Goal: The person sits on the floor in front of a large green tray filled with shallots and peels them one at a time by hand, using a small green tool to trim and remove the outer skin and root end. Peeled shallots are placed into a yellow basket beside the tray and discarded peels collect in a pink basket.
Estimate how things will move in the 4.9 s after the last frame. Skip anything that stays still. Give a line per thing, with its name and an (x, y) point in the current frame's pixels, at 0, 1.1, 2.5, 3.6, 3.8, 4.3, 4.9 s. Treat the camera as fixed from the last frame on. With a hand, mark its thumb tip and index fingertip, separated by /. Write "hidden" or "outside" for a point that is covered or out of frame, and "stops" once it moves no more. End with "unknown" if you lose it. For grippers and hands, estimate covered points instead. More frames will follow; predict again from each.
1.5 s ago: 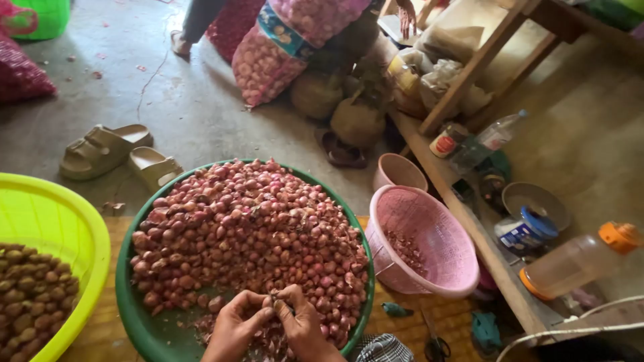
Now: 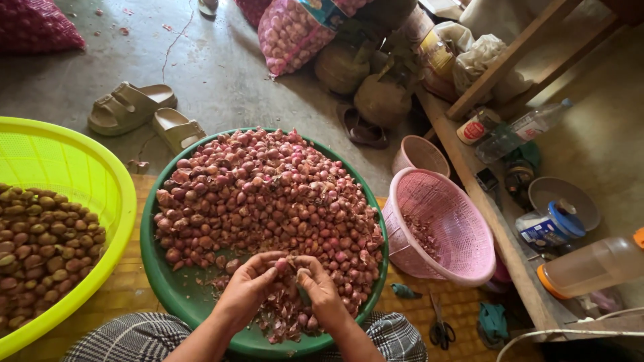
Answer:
small green-handled knife: (302, 290) (343, 246) (327, 275) (303, 286) (302, 283) (287, 282) (299, 289)
shallot: (283, 264) (262, 270) hidden hidden hidden hidden hidden
shallot: hidden hidden hidden (288, 285) (288, 283) (277, 278) (279, 277)
left hand: (276, 266)/(284, 257) (270, 270)/(272, 270) (226, 246)/(220, 243) (284, 261)/(293, 268) (285, 266)/(291, 268) (281, 267)/(278, 259) (279, 281)/(275, 277)
right hand: (300, 274)/(291, 262) (335, 250)/(342, 226) (312, 270)/(309, 255) (284, 275)/(288, 267) (284, 271)/(286, 264) (271, 271)/(265, 258) (294, 290)/(289, 268)

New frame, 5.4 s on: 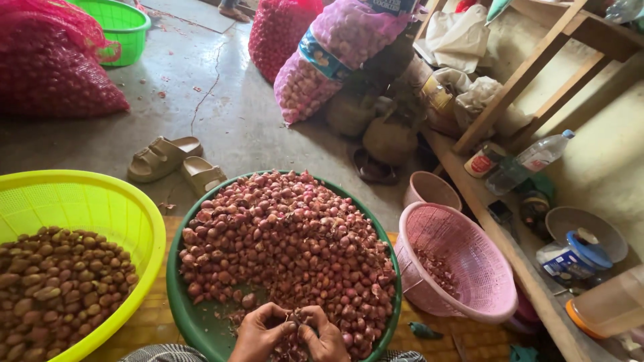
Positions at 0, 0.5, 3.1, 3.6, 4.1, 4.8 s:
small green-handled knife: (308, 326) (323, 317) hidden hidden (301, 312) (307, 314)
left hand: (294, 322)/(291, 317) (290, 323)/(288, 315) (291, 287)/(285, 285) (283, 299)/(285, 295) stops
right hand: (303, 326)/(301, 316) (312, 313)/(317, 292) unknown

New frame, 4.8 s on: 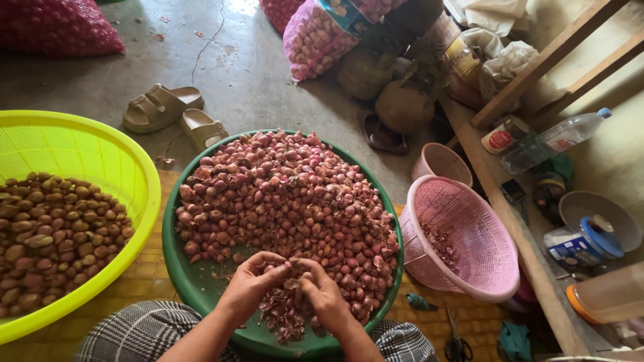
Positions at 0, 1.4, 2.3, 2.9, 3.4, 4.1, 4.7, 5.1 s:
small green-handled knife: (305, 279) (312, 287) (314, 287) (315, 292) (309, 276) (347, 281) (310, 280) (320, 282)
left hand: (281, 265)/(283, 262) (279, 266)/(281, 258) (280, 266)/(284, 257) (284, 273)/(285, 260) (289, 277)/(291, 264) (211, 238)/(195, 213) (307, 276)/(307, 268) (295, 284)/(296, 280)
right hand: (306, 279)/(297, 263) (312, 273)/(303, 258) (315, 274)/(304, 259) (314, 281)/(303, 264) (315, 277)/(304, 266) (332, 289)/(332, 274) (307, 277)/(311, 279) (309, 280)/(309, 271)

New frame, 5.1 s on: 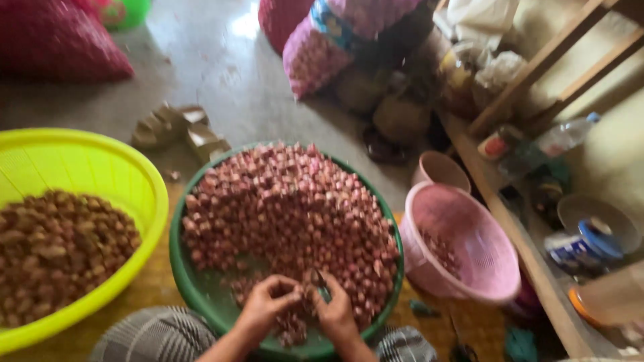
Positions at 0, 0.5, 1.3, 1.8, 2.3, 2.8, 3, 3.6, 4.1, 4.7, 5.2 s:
small green-handled knife: (323, 291) (307, 299) (335, 291) (329, 298) (344, 288) (327, 295) (334, 288) (314, 289) (314, 292) (317, 300) (327, 298)
left hand: (298, 292)/(299, 288) (295, 296)/(293, 293) (291, 292)/(294, 288) (298, 299)/(298, 291) (264, 280)/(262, 273) (300, 288)/(298, 276) (314, 299)/(313, 290) (300, 290)/(296, 281) (303, 293)/(299, 286) (305, 300)/(302, 289) (295, 292)/(291, 285)
right hand: (312, 289)/(312, 279) (304, 301)/(300, 291) (335, 280)/(328, 270) (313, 301)/(316, 279) (326, 292)/(328, 277) (309, 299)/(313, 289) (317, 288)/(319, 284) (309, 291)/(303, 281) (309, 292)/(306, 289) (316, 286)/(314, 282) (314, 300)/(317, 291)

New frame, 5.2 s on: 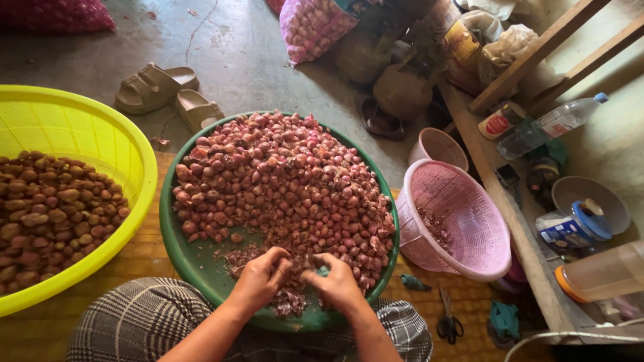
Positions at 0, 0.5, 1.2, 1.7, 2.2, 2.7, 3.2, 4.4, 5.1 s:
small green-handled knife: (321, 270) (334, 264) (193, 230) (208, 233) (272, 268) (255, 261) (222, 263) (163, 226) (202, 233)
handful of shallot peels: (288, 297) (288, 297) (257, 271) (276, 289) (297, 258) (282, 251) (434, 211) (435, 229) (435, 229)
handful of shallot peel scraps: hidden hidden hidden (235, 251) (235, 251) hidden hidden (241, 256) (245, 266)
left hand: (289, 265)/(286, 258) (185, 207)/(160, 184) (212, 225)/(207, 221) (228, 233)/(223, 228) (294, 273)/(284, 269) (285, 258)/(270, 248) (259, 255)/(255, 250) (200, 223)/(193, 218) (226, 239)/(224, 234)
right hand: (308, 272)/(312, 263) (319, 262)/(321, 245) (255, 294)/(262, 255) (271, 321)/(277, 313) (318, 241)/(305, 247) (302, 232)/(290, 242) (443, 213)/(423, 214) (250, 295)/(248, 264) (248, 267)/(243, 258)

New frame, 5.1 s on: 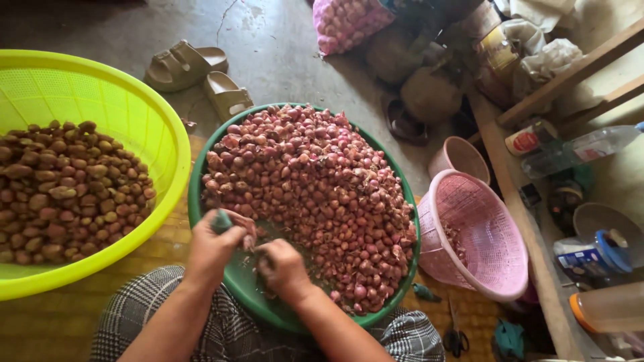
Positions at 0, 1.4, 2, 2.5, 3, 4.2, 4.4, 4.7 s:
small green-handled knife: (221, 221) (207, 212) (219, 238) (256, 243) (296, 249) (303, 258) (310, 255) (304, 260)
handful of shallot peel scraps: (262, 259) hidden (357, 262) hidden hidden hidden hidden hidden
left hand: (245, 230)/(243, 224) (230, 209)/(229, 201) (252, 236)/(254, 232) unknown
right hand: (262, 259)/(259, 250) (258, 271)/(249, 260) (344, 267)/(345, 263) (393, 222)/(394, 216) (318, 227)/(311, 217) (303, 257)/(294, 246) (312, 254)/(303, 241) (299, 262)/(295, 244)

